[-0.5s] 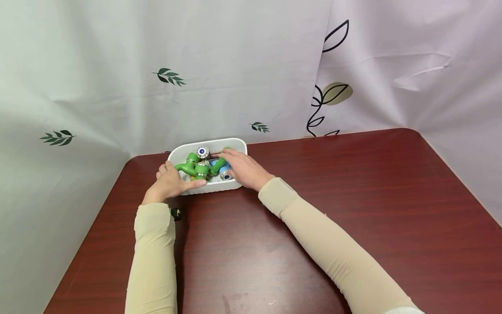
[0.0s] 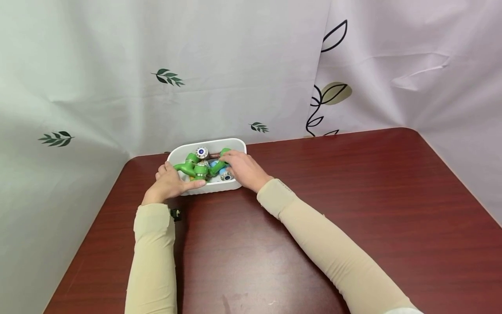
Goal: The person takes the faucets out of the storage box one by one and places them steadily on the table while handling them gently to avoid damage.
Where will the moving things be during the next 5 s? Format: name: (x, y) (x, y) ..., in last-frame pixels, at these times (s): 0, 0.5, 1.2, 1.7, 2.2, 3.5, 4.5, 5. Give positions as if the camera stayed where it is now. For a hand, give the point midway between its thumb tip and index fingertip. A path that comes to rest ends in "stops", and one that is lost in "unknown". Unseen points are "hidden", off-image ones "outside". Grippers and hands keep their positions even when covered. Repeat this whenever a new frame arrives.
green plastic faucet: (220, 163) (223, 162) (222, 165) (225, 162) (228, 158) (248, 146) (260, 140) (264, 141)
right hand: (218, 165) (219, 166) (221, 167) (225, 163) (229, 159) (251, 144) (262, 138) (268, 139)

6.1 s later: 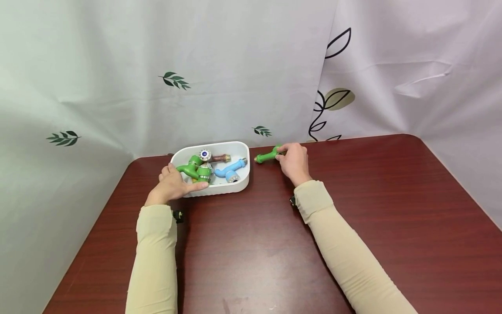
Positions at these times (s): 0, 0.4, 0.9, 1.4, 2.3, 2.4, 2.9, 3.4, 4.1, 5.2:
right hand: (273, 152) (273, 153) (275, 156) (273, 163) (270, 157) (268, 156) (259, 150) (249, 153) (228, 165) (212, 179)

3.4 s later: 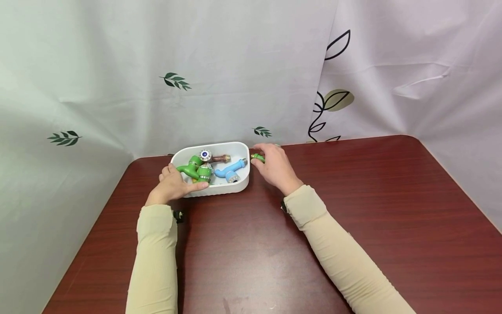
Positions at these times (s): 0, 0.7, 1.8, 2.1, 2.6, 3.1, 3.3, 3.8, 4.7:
blue plastic faucet: (231, 170) (231, 170) (231, 170) (231, 170) (220, 172) (221, 172) (221, 171) (220, 169) (227, 161)
right hand: (249, 153) (229, 165) (212, 179) (214, 182) (218, 178) (226, 180) (224, 179) (221, 175) (222, 170)

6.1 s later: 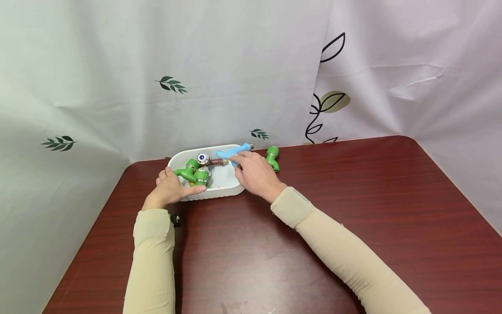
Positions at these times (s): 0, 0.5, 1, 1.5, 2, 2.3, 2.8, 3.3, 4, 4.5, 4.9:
blue plastic faucet: (234, 154) (244, 153) (252, 153) (259, 151) (267, 148) (271, 147) (278, 146) (283, 147) (287, 152) (289, 157) (290, 158)
right hand: (229, 162) (239, 161) (248, 161) (254, 158) (263, 156) (267, 155) (274, 154) (280, 154) (286, 157) (290, 160) (291, 162)

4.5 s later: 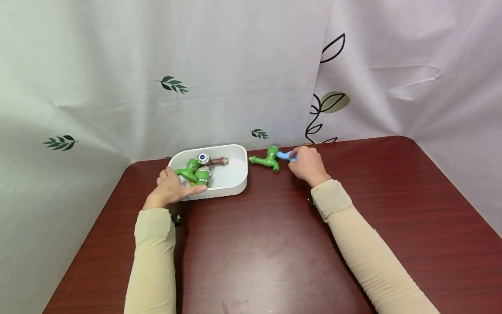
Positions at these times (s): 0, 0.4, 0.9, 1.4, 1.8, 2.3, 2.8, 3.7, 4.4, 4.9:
right hand: (290, 160) (291, 162) (292, 164) (293, 164) (293, 163) (291, 159) (285, 157) (258, 156) (225, 164) (210, 167)

